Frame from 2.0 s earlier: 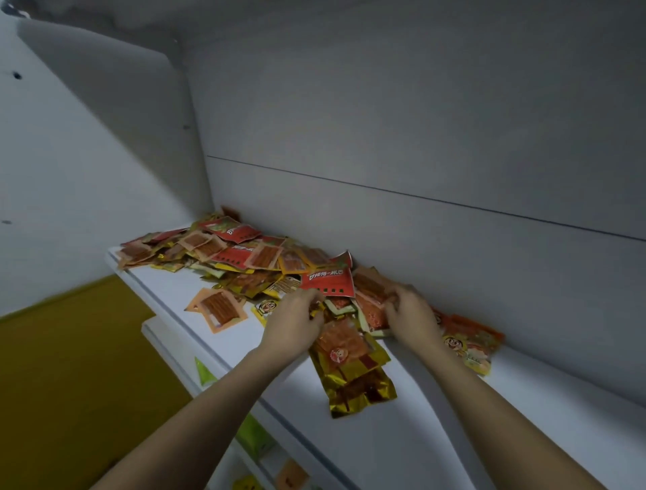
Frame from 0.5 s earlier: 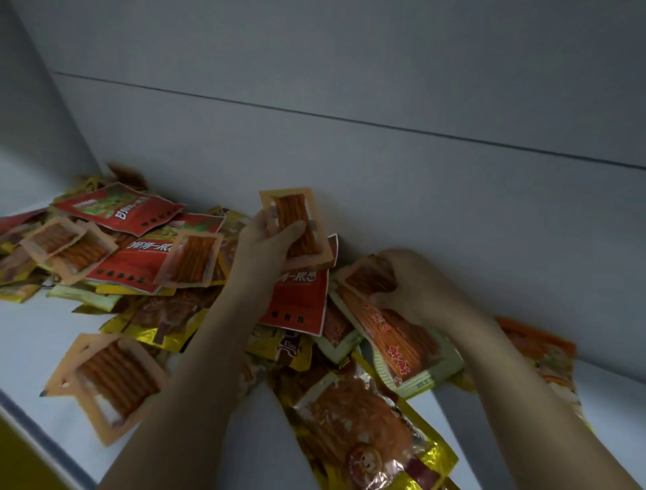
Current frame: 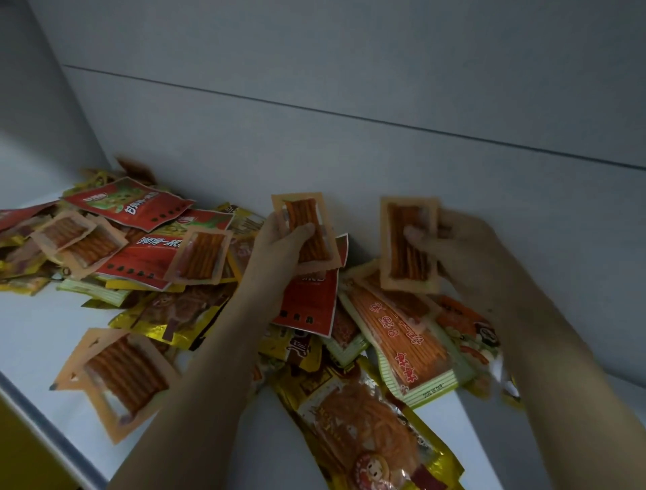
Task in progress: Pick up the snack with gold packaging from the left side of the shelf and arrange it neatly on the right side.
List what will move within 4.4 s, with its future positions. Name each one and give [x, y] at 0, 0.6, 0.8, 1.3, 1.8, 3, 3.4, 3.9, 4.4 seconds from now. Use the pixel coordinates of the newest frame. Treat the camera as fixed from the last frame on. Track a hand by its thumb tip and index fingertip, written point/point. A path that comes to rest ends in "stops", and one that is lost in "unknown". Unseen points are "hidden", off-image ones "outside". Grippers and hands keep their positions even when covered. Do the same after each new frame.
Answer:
small orange snack-stick packet: [306, 231] [304, 228] [296, 230] [291, 223] [299, 216] [85, 221] [116, 227] outside hidden
small orange snack-stick packet: [409, 245] [340, 237] [330, 240] [328, 233] [317, 225] [108, 220] [135, 229] outside hidden
small orange snack-stick packet: [401, 297] [401, 297] [388, 290] [403, 244] [340, 235] [87, 233] [109, 247] hidden hidden
small orange snack-stick packet: [200, 256] [200, 256] [200, 256] [200, 256] [200, 256] [206, 258] [231, 238] outside hidden
left hand: [311, 224]/[311, 213] [336, 240]/[323, 216] [330, 239]/[319, 220] [325, 232]/[310, 214] [342, 237]/[326, 214] [141, 239]/[115, 210] [178, 248]/[147, 210] outside unknown
right hand: [405, 232]/[398, 219] [394, 267]/[401, 266] [390, 300]/[402, 286] [408, 236]/[408, 238] [386, 219]/[401, 229] [191, 273]/[214, 264] [231, 259]/[221, 259] outside unknown

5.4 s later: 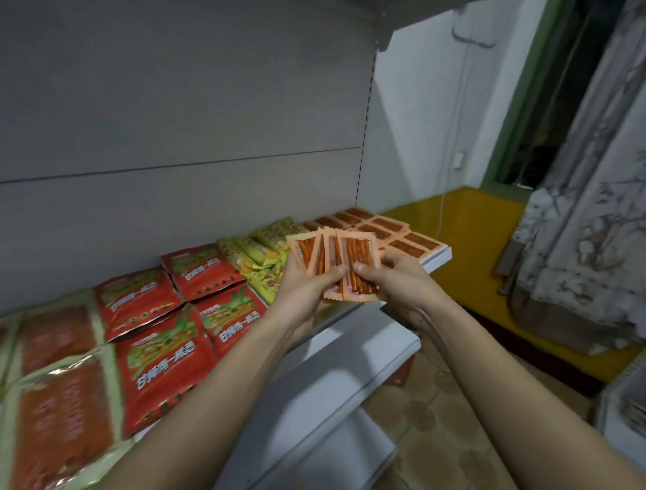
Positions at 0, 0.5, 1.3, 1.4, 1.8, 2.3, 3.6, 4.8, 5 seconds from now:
small orange snack-stick packet: [306, 253] [345, 239] [342, 224] [350, 222] [370, 223] [369, 229] [397, 236] [426, 237] [428, 237]
small orange snack-stick packet: [323, 258] [355, 239] [349, 227] [357, 224] [381, 227] [380, 229] [414, 243] stops
small orange snack-stick packet: [337, 263] [395, 237] [384, 220] [391, 218] [422, 211] [418, 239] [440, 225] stops
small orange snack-stick packet: [359, 265] [409, 232] [357, 237] stops
left hand: [344, 274]/[326, 248] [370, 248]/[344, 234] [362, 233]/[341, 224] [370, 231]/[347, 222] [374, 233]/[371, 221] [377, 233]/[364, 232] [394, 240]/[382, 236] [426, 246]/[414, 236] [427, 245]/[414, 234]
right hand: [353, 267]/[353, 262] [433, 219]/[424, 220] [379, 222]/[380, 221] [385, 211]/[384, 210] [402, 219]/[402, 208] [394, 244]/[397, 239] [410, 239]/[409, 230] [423, 234]/[419, 230] [423, 231]/[419, 228]

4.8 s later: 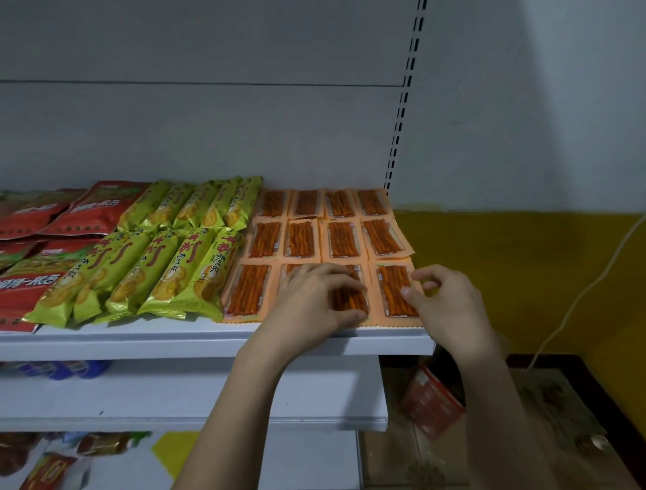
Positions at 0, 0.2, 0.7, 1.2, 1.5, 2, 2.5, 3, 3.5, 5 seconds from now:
left hand: [366, 307]/[366, 278] [367, 306]/[367, 274] [159, 259]/[163, 252] outside outside outside outside outside outside outside
right hand: [404, 282]/[412, 269] [405, 276]/[412, 268] [184, 251]/[189, 257] outside outside outside outside outside outside outside

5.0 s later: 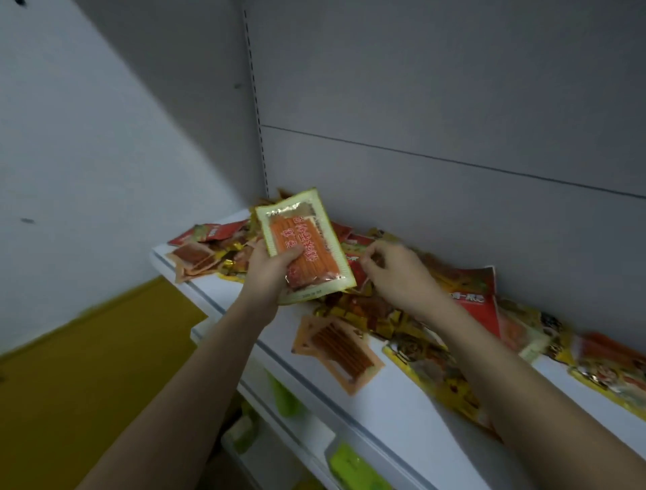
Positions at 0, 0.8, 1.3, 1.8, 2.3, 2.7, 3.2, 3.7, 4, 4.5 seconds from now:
pale gold-edged spicy strip packet: [304, 247] [274, 227] [283, 240] [275, 221] [285, 263] [219, 232] hidden hidden hidden [330, 245]
pale gold-edged spicy strip packet: hidden [305, 283] [314, 266] [320, 215] [278, 231] [236, 238] [274, 248] [277, 243] [299, 240] [341, 272]
pale gold-edged spicy strip packet: hidden hidden hidden hidden hidden hidden hidden [327, 235] [355, 223] [377, 263]
red snack bag: [357, 255] [369, 259] [384, 274] stops
left hand: [301, 246]/[296, 238] [267, 225]/[266, 215] [273, 236]/[275, 226] [273, 223]/[272, 211] [262, 218]/[289, 240] [235, 228]/[239, 234] [273, 239]/[277, 239] [276, 231]/[281, 230] [299, 224]/[285, 192] [351, 238]/[364, 241]
right hand: [364, 257]/[364, 265] [323, 280]/[341, 264] [314, 286]/[311, 279] [374, 166]/[365, 169] [300, 226]/[276, 217] [320, 245]/[315, 241] [329, 259]/[337, 255] [353, 207]/[356, 211] [391, 221]/[393, 205] [412, 270]/[429, 255]

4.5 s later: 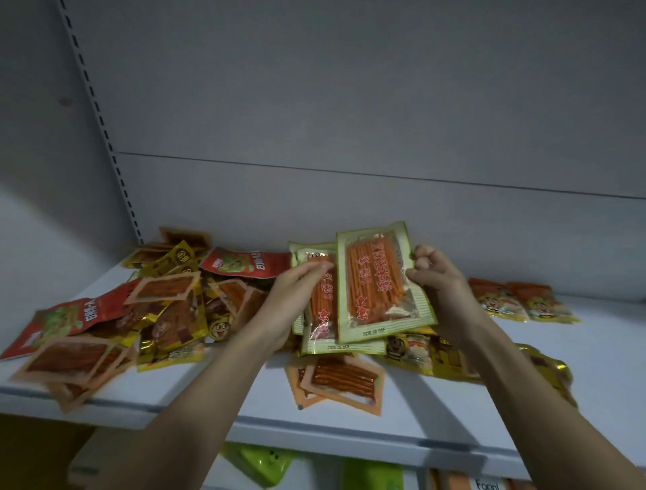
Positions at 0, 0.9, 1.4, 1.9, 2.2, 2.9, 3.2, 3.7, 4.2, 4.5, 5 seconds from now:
pale gold-edged spicy strip packet: [300, 278] outside outside outside outside outside outside outside outside outside outside
pale gold-edged spicy strip packet: [325, 301] outside outside outside outside outside outside outside outside outside outside
pale gold-edged spicy strip packet: [382, 281] outside outside outside outside outside outside stops
left hand: [329, 264]/[339, 263] outside outside outside outside outside outside outside outside outside outside
right hand: [403, 277]/[414, 260] outside outside outside outside outside outside outside outside outside outside

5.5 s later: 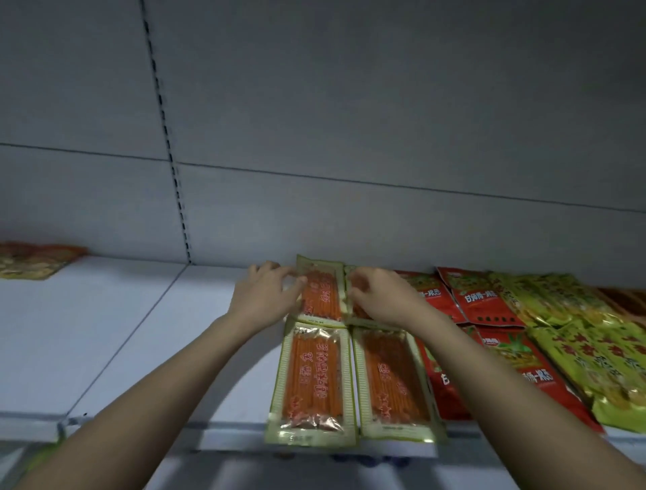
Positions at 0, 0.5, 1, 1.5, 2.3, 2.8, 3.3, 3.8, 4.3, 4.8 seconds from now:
left hand: [305, 276]/[298, 271] [123, 319]/[119, 318] outside outside outside outside outside outside outside outside
right hand: [348, 287]/[350, 281] [171, 309]/[179, 321] outside outside outside outside outside outside outside outside

